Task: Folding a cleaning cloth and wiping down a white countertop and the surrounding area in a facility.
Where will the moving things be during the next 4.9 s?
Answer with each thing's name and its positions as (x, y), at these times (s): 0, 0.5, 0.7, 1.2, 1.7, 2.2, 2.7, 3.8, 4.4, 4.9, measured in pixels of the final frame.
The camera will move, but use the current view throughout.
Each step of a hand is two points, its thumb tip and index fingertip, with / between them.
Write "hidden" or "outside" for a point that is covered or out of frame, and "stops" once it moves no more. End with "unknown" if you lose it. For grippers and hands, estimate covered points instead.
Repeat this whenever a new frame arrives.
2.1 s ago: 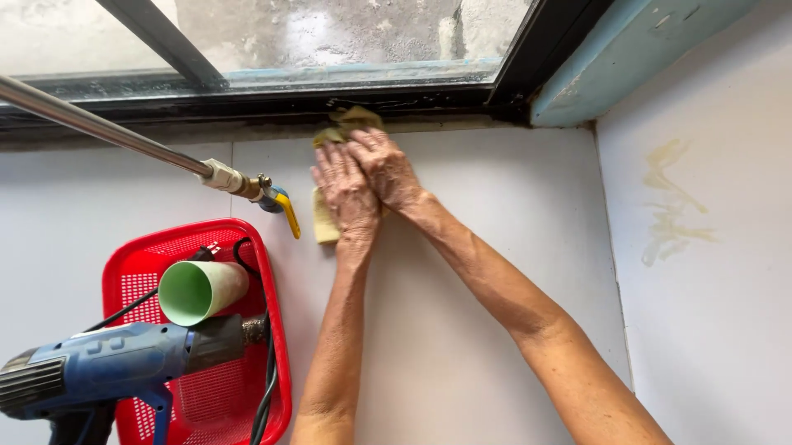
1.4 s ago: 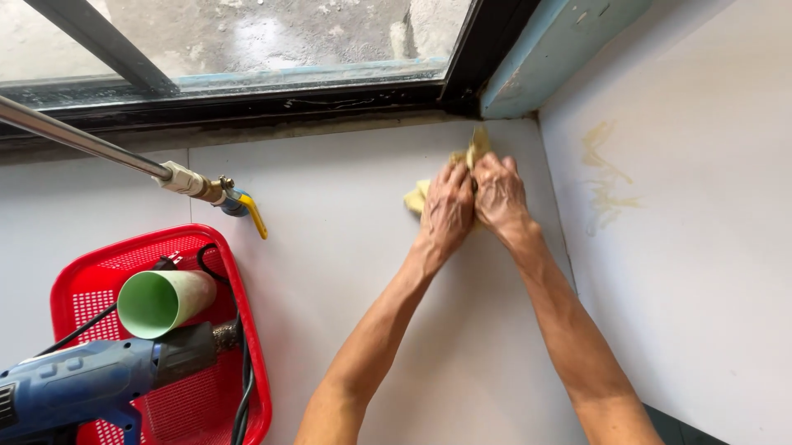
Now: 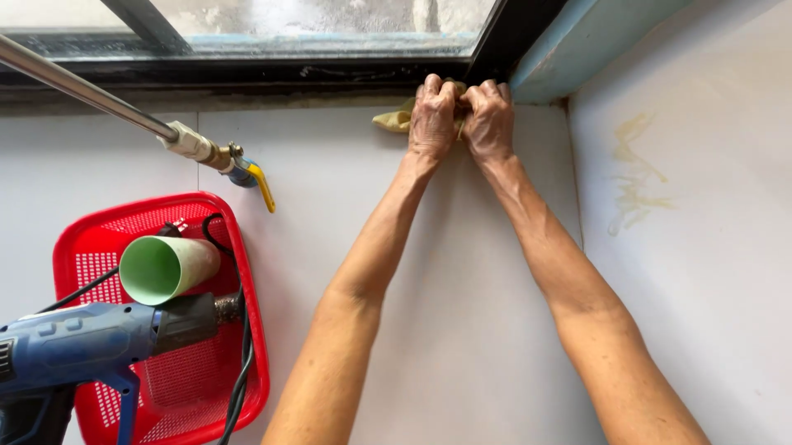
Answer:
yellow cleaning cloth: (445, 114) (438, 177) (426, 187) (411, 94) (344, 176) (301, 89) (447, 99) (502, 113) (520, 190) (504, 88)
left hand: (459, 110)/(455, 99) (435, 197)/(436, 184) (415, 209)/(419, 196) (407, 93)/(404, 83) (336, 195)/(334, 183) (298, 102)/(296, 92) (456, 111)/(456, 107) (505, 123)/(514, 111) (509, 212)/(514, 198) (519, 116)/(530, 91)
right hand: (469, 102)/(462, 100) (445, 200)/(447, 185) (440, 204)/(433, 196) (421, 87)/(418, 85) (357, 193)/(348, 183) (310, 86)/(308, 86) (469, 116)/(462, 107) (530, 120)/(524, 106) (539, 212)/(528, 193) (545, 123)/(537, 101)

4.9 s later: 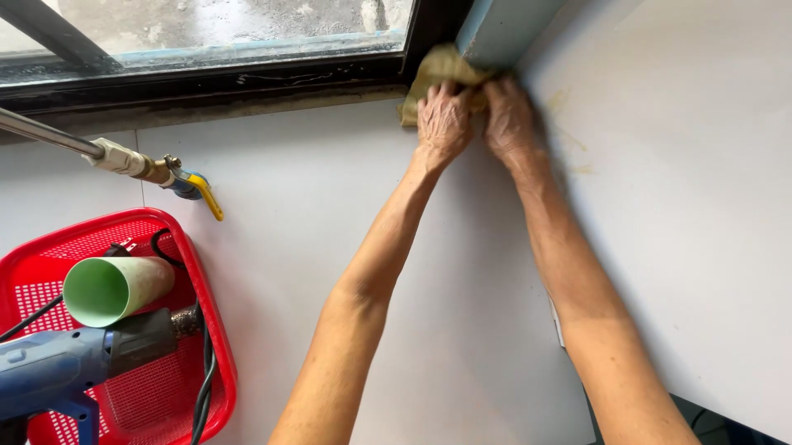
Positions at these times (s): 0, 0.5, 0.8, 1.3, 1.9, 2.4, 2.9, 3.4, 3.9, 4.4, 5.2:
yellow cleaning cloth: (450, 79) (455, 211) (451, 151) (428, 130) (444, 157) (472, 228) (575, 383) outside outside outside outside
left hand: (467, 106)/(475, 80) (467, 237)/(470, 224) (442, 154)/(448, 145) (415, 146)/(423, 123) (441, 162)/(453, 140) (470, 267)/(483, 248) (586, 421)/(581, 414) outside/(660, 438) outside/(638, 436) outside (601, 399)/(604, 358)
right hand: (496, 110)/(486, 88) (491, 234)/(482, 218) (492, 151)/(467, 135) (453, 131)/(438, 121) (488, 152)/(461, 135) (513, 251)/(495, 232) (608, 407)/(595, 389) outside outside outside outside

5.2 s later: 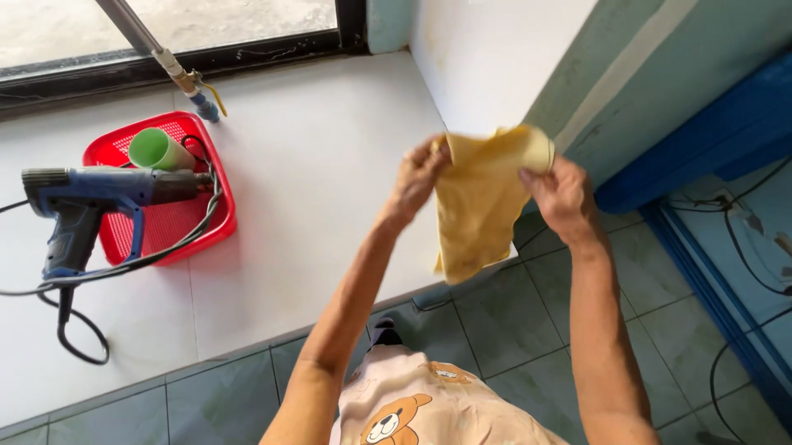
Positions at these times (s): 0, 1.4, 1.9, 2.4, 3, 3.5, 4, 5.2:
yellow cleaning cloth: (483, 198) (381, 187) (368, 59) (371, 51) (379, 41) (379, 128) (359, 26) (421, 136)
left hand: (447, 147)/(457, 136) (362, 172)/(361, 162) (344, 80)/(349, 51) (367, 77)/(365, 49) (373, 53)/(372, 33) (372, 123)/(371, 130) (345, 40)/(352, 26) (416, 146)/(424, 138)
right hand: (522, 172)/(515, 155) (410, 165)/(401, 160) (398, 79)/(391, 58) (388, 61)/(384, 57) (402, 49)/(392, 39) (392, 125)/(394, 134) (381, 33)/(366, 21) (452, 139)/(437, 133)

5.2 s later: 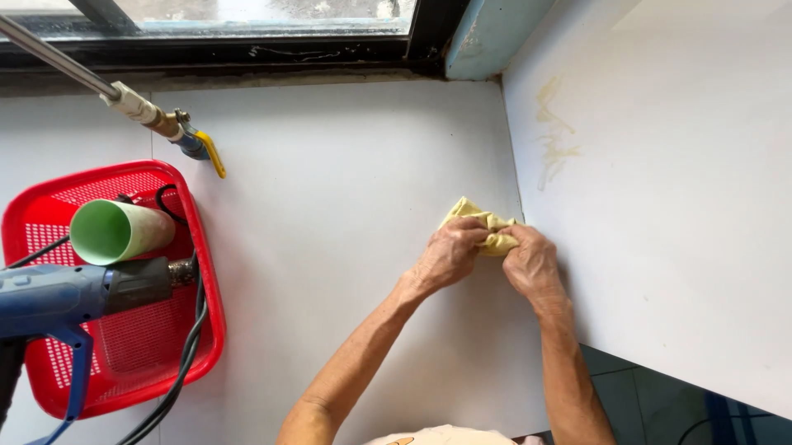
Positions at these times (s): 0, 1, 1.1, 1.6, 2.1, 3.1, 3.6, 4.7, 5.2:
yellow cleaning cloth: (485, 230) (496, 189) (503, 116) (469, 133) (506, 285) (407, 86) (426, 219) (408, 235) (287, 112)
left hand: (477, 243)/(489, 236) (472, 179)/(476, 186) (478, 121)/(491, 117) (471, 157)/(475, 138) (502, 309)/(520, 311) (383, 95)/(390, 83) (409, 213)/(399, 225) (395, 222)/(384, 237) (283, 133)/(281, 118)
right hand: (525, 244)/(505, 227) (522, 186)/(503, 178) (538, 129)/(514, 110) (480, 166)/(485, 139) (542, 319)/(534, 307) (434, 101)/(413, 81) (434, 216)/(427, 221) (426, 232)/(400, 232) (317, 112)/(285, 104)

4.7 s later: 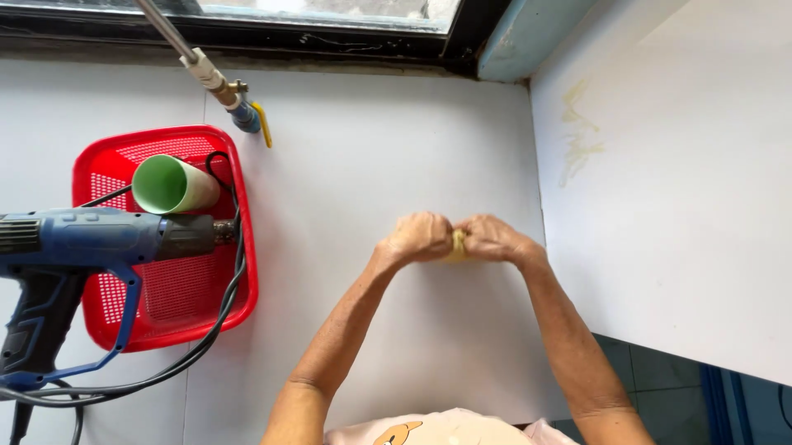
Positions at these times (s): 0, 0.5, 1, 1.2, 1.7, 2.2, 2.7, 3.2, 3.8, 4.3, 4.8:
yellow cleaning cloth: (457, 245) (357, 119) (433, 116) (457, 113) (430, 196) (297, 157) (485, 162) (488, 267) (510, 187) (538, 283) outside
left hand: (444, 231)/(431, 245) (351, 138)/(350, 125) (424, 152)/(437, 115) (441, 153)/(458, 119) (413, 217)/(428, 198) (303, 188)/(303, 168) (471, 185)/(499, 164) (468, 286)/(489, 282) (507, 212)/(516, 192) (531, 306)/(548, 295) outside
right hand: (477, 243)/(450, 241) (384, 121)/(356, 112) (462, 138)/(437, 125) (474, 152)/(460, 121) (465, 196)/(436, 195) (321, 174)/(298, 168) (512, 163)/(495, 166) (507, 265)/(492, 260) (518, 218)/(516, 190) (544, 319)/(553, 294) outside

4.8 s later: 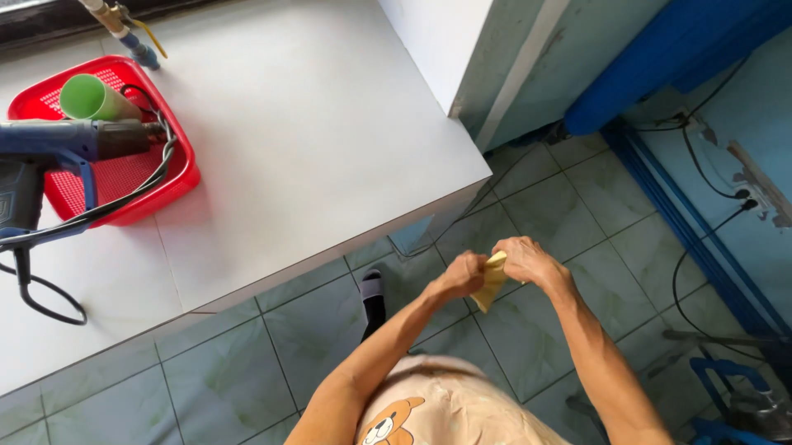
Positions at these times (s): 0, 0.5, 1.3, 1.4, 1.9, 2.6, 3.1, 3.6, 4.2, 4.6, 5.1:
yellow cleaning cloth: (490, 278) (499, 161) (467, 141) (471, 152) (495, 256) (415, 94) (394, 115) (357, 38) outside (362, 32) outside
left hand: (479, 272)/(488, 267) (468, 175)/(488, 158) (459, 149)/(471, 136) (461, 164)/(476, 153) (472, 254)/(482, 247) (392, 93)/(395, 84) (372, 126)/(370, 106) (344, 43)/(342, 18) outside (347, 49)/(359, 30) outside
right hand: (513, 257)/(499, 256) (520, 182)/(500, 160) (478, 149)/(468, 143) (483, 162)/(473, 156) (515, 245)/(501, 242) (440, 108)/(429, 88) (414, 119)/(409, 105) (383, 38)/(378, 28) outside (380, 29)/(373, 31) outside

